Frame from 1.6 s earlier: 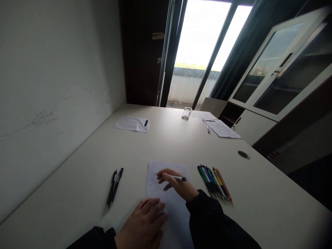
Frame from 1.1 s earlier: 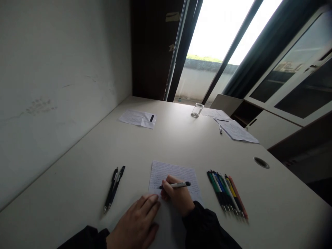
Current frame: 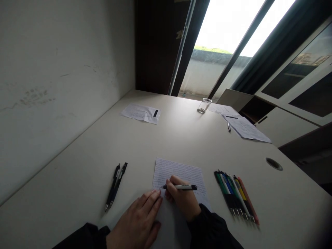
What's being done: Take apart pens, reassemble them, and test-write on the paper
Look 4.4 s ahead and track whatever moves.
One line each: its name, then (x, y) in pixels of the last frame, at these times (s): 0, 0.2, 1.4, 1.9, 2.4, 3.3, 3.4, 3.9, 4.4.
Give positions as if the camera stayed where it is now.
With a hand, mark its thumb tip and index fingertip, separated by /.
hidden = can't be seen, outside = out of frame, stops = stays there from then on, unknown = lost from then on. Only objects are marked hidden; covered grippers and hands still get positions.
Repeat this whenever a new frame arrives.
white pen with black grip: (179, 187) (179, 188) (181, 186) (179, 188) (181, 186) (183, 186) (192, 183) (209, 193) (247, 216)
left hand: (153, 220)/(165, 199) (152, 219)/(164, 199) (153, 221)/(165, 199) (154, 221)/(165, 199) (153, 221)/(165, 199) (154, 223)/(165, 200) (155, 223)/(165, 200) (158, 225)/(168, 205) (160, 230)/(171, 213)
right hand: (166, 180)/(170, 191) (166, 181)/(170, 192) (167, 180)/(170, 191) (166, 180)/(169, 191) (167, 180)/(171, 190) (169, 178)/(172, 189) (177, 174)/(176, 185) (197, 180)/(198, 189) (232, 193)/(231, 175)

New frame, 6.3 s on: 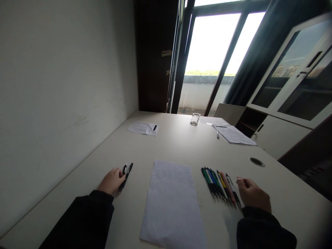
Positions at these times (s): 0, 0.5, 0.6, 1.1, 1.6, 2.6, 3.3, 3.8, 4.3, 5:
black pen barrel: (123, 173) (131, 168) (139, 168) (164, 191) (165, 192) (164, 193) (165, 191) (167, 194) (167, 196) (165, 193)
metal pen tip cone: hidden (136, 182) (150, 180) hidden hidden hidden hidden hidden hidden (179, 195)
left hand: (125, 176)/(122, 178) (133, 166)/(131, 167) (142, 168)/(140, 168) (167, 192)/(164, 191) (160, 192)/(157, 190) (159, 191)/(156, 191) (159, 190)/(157, 191) (166, 197)/(168, 196) (165, 197)/(168, 200) (160, 194)/(164, 197)
right hand: (238, 178)/(239, 185) (217, 177)/(216, 180) (202, 182)/(199, 185) (175, 196)/(173, 195) (176, 196)/(174, 193) (175, 197)/(173, 193) (182, 192)/(179, 193) (181, 194)/(182, 196) (182, 194)/(183, 198) (180, 194)/(179, 198)

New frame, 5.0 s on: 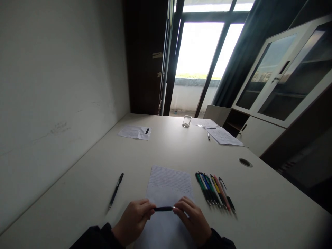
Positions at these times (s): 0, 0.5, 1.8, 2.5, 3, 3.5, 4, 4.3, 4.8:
black pen barrel: (159, 209) (159, 208) (159, 209) (158, 208) (153, 200) (143, 186) (143, 186) (146, 190) (147, 196)
metal pen tip cone: (174, 208) (174, 208) (174, 208) (174, 206) (178, 197) (159, 196) (157, 201) stops
small pen spring: hidden hidden hidden hidden (167, 195) (154, 177) (153, 177) (158, 184) hidden
left hand: (153, 210)/(158, 214) (152, 210)/(157, 213) (152, 210)/(158, 213) (152, 208)/(157, 212) (149, 202)/(152, 205) (139, 190)/(143, 191) (139, 190)/(143, 191) (143, 194)/(147, 196) (148, 201)/(152, 192)
right hand: (175, 208)/(175, 213) (173, 210)/(170, 205) (174, 209)/(172, 209) (176, 207)/(173, 203) (180, 199)/(178, 196) (161, 194)/(159, 198) (162, 198)/(154, 196) (162, 189)/(159, 184) (161, 189)/(160, 191)

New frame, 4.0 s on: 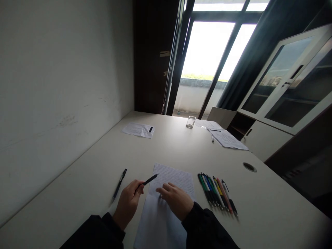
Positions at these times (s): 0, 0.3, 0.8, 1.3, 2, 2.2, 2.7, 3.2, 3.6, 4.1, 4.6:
black pen barrel: (146, 182) (150, 186) (151, 192) (150, 194) (149, 194) (148, 192) (147, 190) (147, 190) (148, 190) (149, 193) (152, 198)
small pen spring: (157, 174) (162, 181) hidden hidden (168, 183) (171, 183) (164, 195) stops
thin ink refill: hidden hidden hidden (161, 188) (162, 187) (159, 184) (157, 181) (157, 182) (157, 183) (160, 185) (163, 192)
left hand: (143, 186)/(146, 187) (146, 189)/(150, 192) (152, 197)/(155, 188) (148, 200)/(158, 190) (148, 199)/(159, 191) (147, 196)/(157, 187) (146, 194)/(155, 186) (146, 195)/(154, 186) (147, 196)/(155, 185) (148, 198)/(157, 188) (150, 202)/(160, 193)
right hand: (164, 195)/(157, 193) (165, 187)/(162, 181) (165, 187)/(163, 188) (166, 187)/(164, 188) (171, 183)/(170, 184) (175, 184)/(173, 185) (169, 196)/(169, 200) (168, 202)/(163, 191) (167, 200)/(163, 195) (167, 193)/(165, 188) (167, 189)/(165, 191)

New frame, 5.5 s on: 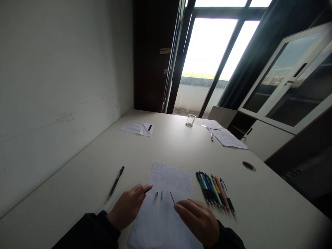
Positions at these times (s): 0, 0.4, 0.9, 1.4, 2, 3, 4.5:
black pen barrel: (146, 190) (147, 190) (145, 193) (158, 213) (160, 209) (179, 184) (156, 195)
left hand: (144, 195)/(153, 186) (144, 195)/(153, 186) (144, 196)/(150, 190) (154, 218)/(160, 212) (156, 214)/(159, 207) (153, 202)/(157, 204) (148, 191)/(149, 192)
right hand: (179, 209)/(173, 208) (171, 214)/(169, 216) (171, 212)/(168, 214) (166, 216)/(163, 213) (173, 213)/(169, 210) (177, 199)/(174, 199) (176, 212)/(174, 215)

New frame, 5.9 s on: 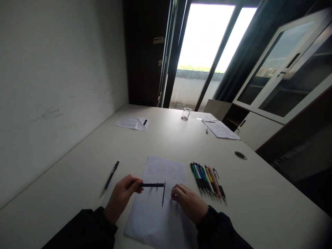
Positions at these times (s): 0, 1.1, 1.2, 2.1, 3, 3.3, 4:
small white pen insert: (173, 197) (170, 188) (169, 188) hidden (167, 194) stops
black pen push button: hidden (181, 190) (180, 191) hidden (176, 192) (175, 191) (173, 191)
right hand: (174, 196)/(172, 199) (171, 189)/(170, 190) (170, 188)/(169, 190) (167, 196)/(165, 186) (181, 191)/(177, 189) (179, 191)/(173, 187) (178, 192)/(170, 187)

